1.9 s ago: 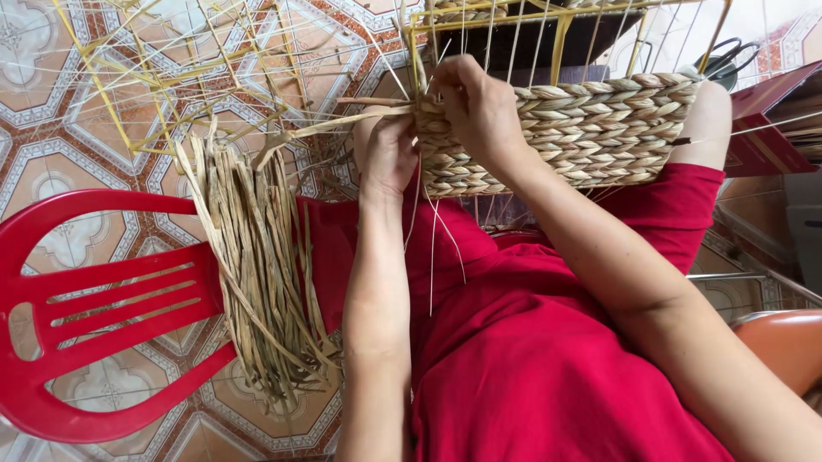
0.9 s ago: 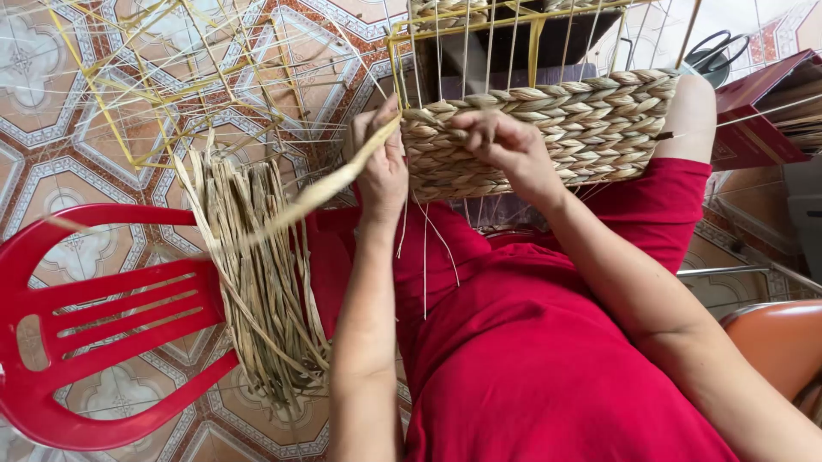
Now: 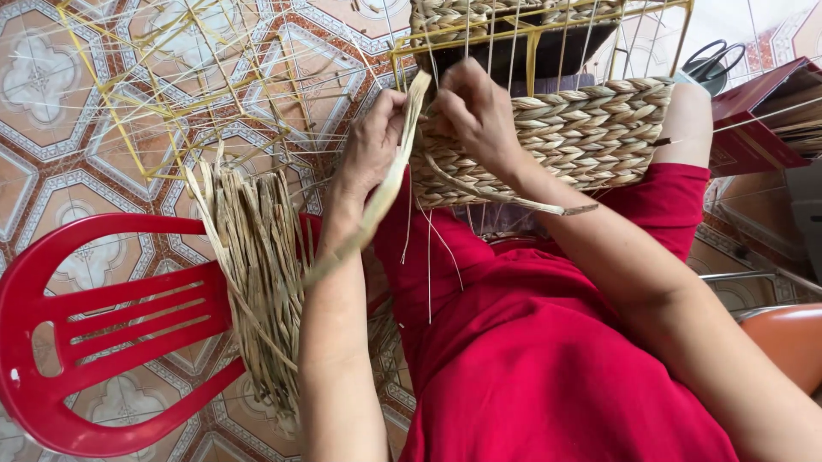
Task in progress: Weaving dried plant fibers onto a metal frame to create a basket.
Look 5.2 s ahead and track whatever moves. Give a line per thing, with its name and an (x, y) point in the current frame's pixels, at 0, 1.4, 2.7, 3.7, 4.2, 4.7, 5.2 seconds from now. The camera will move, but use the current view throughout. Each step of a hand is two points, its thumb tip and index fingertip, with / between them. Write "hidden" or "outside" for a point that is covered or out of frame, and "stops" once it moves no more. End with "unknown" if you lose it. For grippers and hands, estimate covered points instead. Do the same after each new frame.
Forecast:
short dried fiber strand: (507, 199) (535, 46) (532, 91) (571, 82) (472, 120) (513, 153) (513, 153)
wide pale dried fiber strand: (385, 190) (616, 114) (480, 138) (580, 153) (563, 59) (600, 83) (514, 110)
left hand: (407, 113)/(409, 108) (429, 107)/(431, 106) (445, 114)/(450, 105) (446, 103)/(453, 97) (447, 96)/(444, 92) (454, 104)/(456, 104) (458, 81)/(464, 93)
right hand: (439, 99)/(441, 95) (459, 94)/(447, 73) (501, 93)/(503, 93) (473, 116)/(469, 109) (483, 89)/(475, 76) (542, 78)/(505, 78) (529, 116)/(543, 108)

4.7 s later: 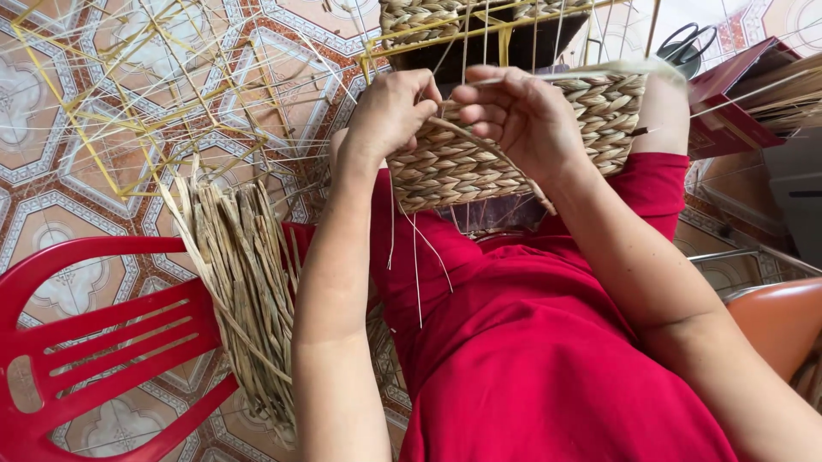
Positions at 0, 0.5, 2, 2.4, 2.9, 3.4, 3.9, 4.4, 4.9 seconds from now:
short dried fiber strand: (495, 151) (495, 151) (439, 34) (445, 29) (445, 29) (512, 35) (479, 32) (470, 50) (487, 26)
wide pale dried fiber strand: (578, 73) (495, 103) (502, 118) (534, 125) (583, 40) (517, 126) (535, 129) (530, 107) (639, 109)
left hand: (433, 101)/(435, 100) (435, 78)/(442, 89) (459, 80)/(465, 77) (440, 94)/(436, 71) (471, 83)/(466, 86) (469, 76)/(468, 77) (489, 78)/(490, 83) (453, 83)/(450, 69) (496, 78)/(487, 81)
right hand: (518, 71)/(482, 72) (510, 109)/(524, 100) (529, 83)/(530, 78) (529, 132)/(540, 80) (503, 95)/(503, 84) (543, 57)/(535, 62) (528, 95)/(533, 72) (540, 126)/(530, 96) (500, 47)/(512, 19)

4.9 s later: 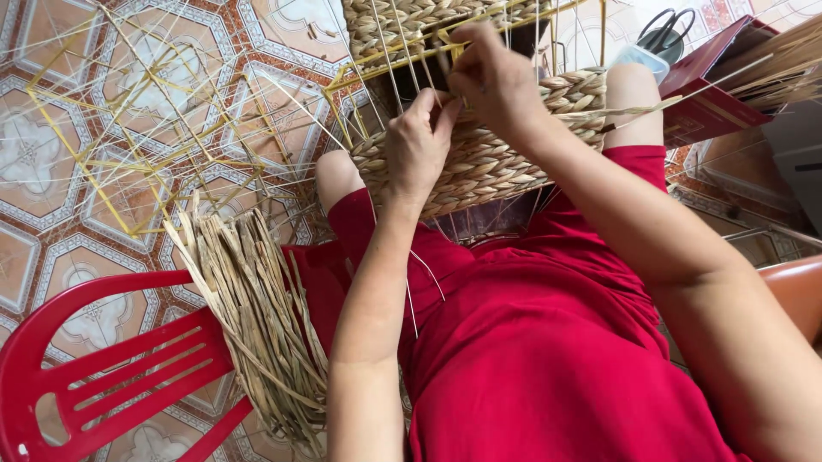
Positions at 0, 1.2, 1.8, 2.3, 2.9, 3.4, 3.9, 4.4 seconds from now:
wide pale dried fiber strand: (597, 113) (505, 116) (547, 132) stops
long dried fiber strand: hidden hidden (243, 279) (259, 208) (473, 238) (493, 265) (490, 273) (486, 253)
left hand: (458, 98)/(450, 101) (441, 135)/(429, 110) (249, 284)/(238, 288) (270, 247)/(278, 247) (455, 286)/(480, 266) (493, 271)/(475, 269) (492, 277)/(478, 287) (438, 283)/(452, 286)
right hand: (458, 69)/(464, 43) (529, 101)/(532, 90) (587, 133)/(581, 134) (577, 137)/(567, 133) (496, 220)/(493, 204) (512, 276)/(532, 270) (506, 292)/(522, 284) (553, 236)/(535, 221)

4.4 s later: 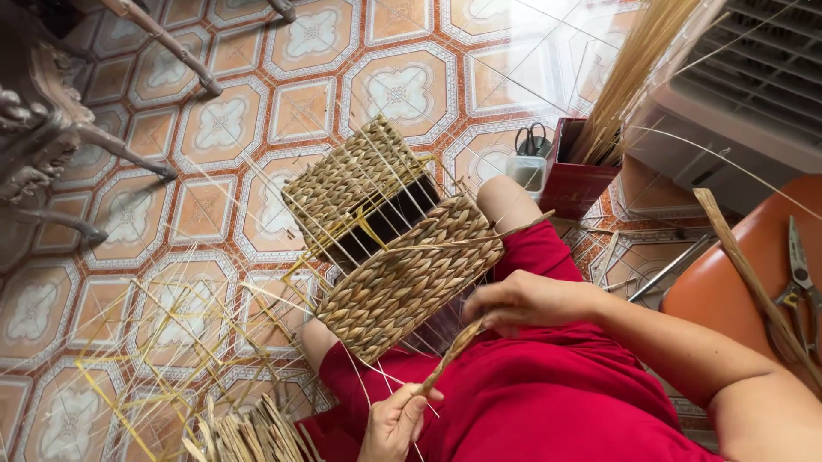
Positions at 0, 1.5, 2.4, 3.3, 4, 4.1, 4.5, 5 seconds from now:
woven basket on yellow metal frame: (398, 259) (398, 259) (404, 295) (404, 293) (399, 288) (402, 286) (398, 290) (404, 286)
wide pale dried fiber strand: (473, 240) (473, 240) (473, 240) (473, 240) (477, 249) (438, 242) (475, 207) (451, 229)
long dried fiber strand: (450, 355) hidden (416, 266) (432, 264) stops
left hand: (423, 397)/(438, 396) (400, 346)/(399, 335) (387, 270)/(392, 273) (382, 265)/(391, 270) (399, 269)/(398, 254) (395, 257)/(399, 252) (393, 259)/(390, 259) (401, 248)/(403, 252)
right hand: (487, 323)/(472, 316) (527, 182)/(511, 172) (401, 275)/(402, 266) (396, 263)/(394, 259) (431, 266)/(432, 257) (426, 258)/(426, 249) (405, 246)/(400, 237) (435, 242)/(424, 247)

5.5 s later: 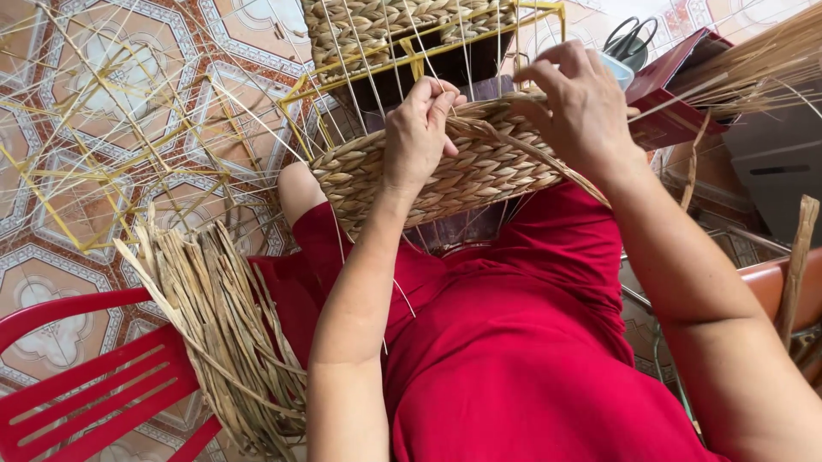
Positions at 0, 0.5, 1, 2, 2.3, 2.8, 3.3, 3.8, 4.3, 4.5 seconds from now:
wide pale dried fiber strand: (533, 100) (496, 108) (573, 136) (506, 135) (509, 140) (519, 38) (520, 52) (564, 94) (634, 52) (634, 52)
long dried fiber strand: (559, 167) (668, 158) (590, 42) (641, 108) (617, 111) (640, 134) (525, 115) (573, 139) (519, 121) (670, 123)
left hand: (450, 94)/(453, 96) (476, 111)/(470, 112) (459, 105)/(459, 93) (469, 103)/(465, 85) (474, 89)/(476, 84) (483, 88)/(479, 91) (484, 85)/(486, 93) (495, 83)/(500, 86) (486, 95)/(482, 68) (496, 86)/(495, 83)
right hand: (510, 112)/(516, 90) (495, 113)/(495, 93) (484, 84)/(481, 77) (491, 109)/(497, 102) (517, 153)/(524, 141) (513, 93)/(512, 89) (537, 67)/(518, 76) (536, 93)/(555, 83) (530, 132)/(542, 116) (535, 121)/(541, 104)

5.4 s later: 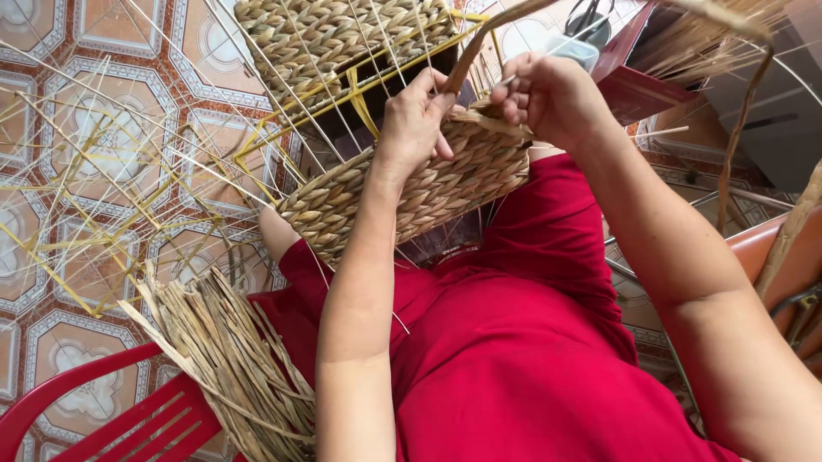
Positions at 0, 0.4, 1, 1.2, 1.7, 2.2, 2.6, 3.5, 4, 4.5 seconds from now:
wide pale dried fiber strand: (495, 124) (495, 124) (497, 114) (508, 103) (526, 76) (547, 46) (505, 77) (468, 185) (547, 69) (547, 69)
long dried fiber strand: (565, 6) (511, 69) (629, 68) (654, 57) (664, 66) (664, 66) (664, 66) (504, 40) (482, 3) (448, 25)
left hand: (454, 94)/(458, 95) (458, 102)/(462, 90) (435, 102)/(432, 78) (459, 103)/(462, 88) (461, 92)/(457, 90) (468, 84)/(472, 85) (454, 75)/(454, 66) (492, 106)/(479, 108) (479, 71)/(478, 75) (407, 73)/(410, 50)
right hand: (534, 57)/(518, 64) (532, 66)/(530, 47) (522, 117)/(529, 97) (517, 114)/(526, 105) (473, 83)/(476, 49) (500, 89)/(504, 69) (514, 78)/(531, 69) (483, 64)/(488, 43) (481, 44)/(470, 36) (529, 22)/(515, 14)

